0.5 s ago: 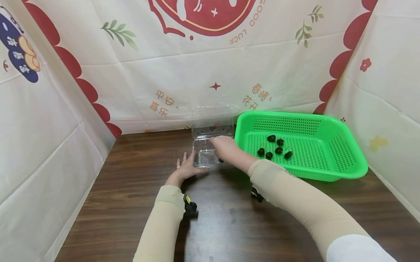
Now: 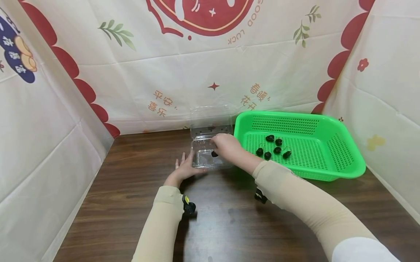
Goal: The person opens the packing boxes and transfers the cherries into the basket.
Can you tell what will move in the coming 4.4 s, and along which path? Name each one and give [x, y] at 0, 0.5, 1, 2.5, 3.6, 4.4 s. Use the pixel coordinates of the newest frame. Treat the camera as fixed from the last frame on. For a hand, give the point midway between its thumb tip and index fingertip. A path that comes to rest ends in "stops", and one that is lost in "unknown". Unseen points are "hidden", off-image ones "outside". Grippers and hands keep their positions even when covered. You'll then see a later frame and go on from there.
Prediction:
bunch of dark cherries: [215, 154] [215, 154] [222, 150] [268, 144] [298, 143] [306, 153]
right hand: [221, 146] [223, 142] [231, 139] [277, 135] [308, 139] [318, 150]

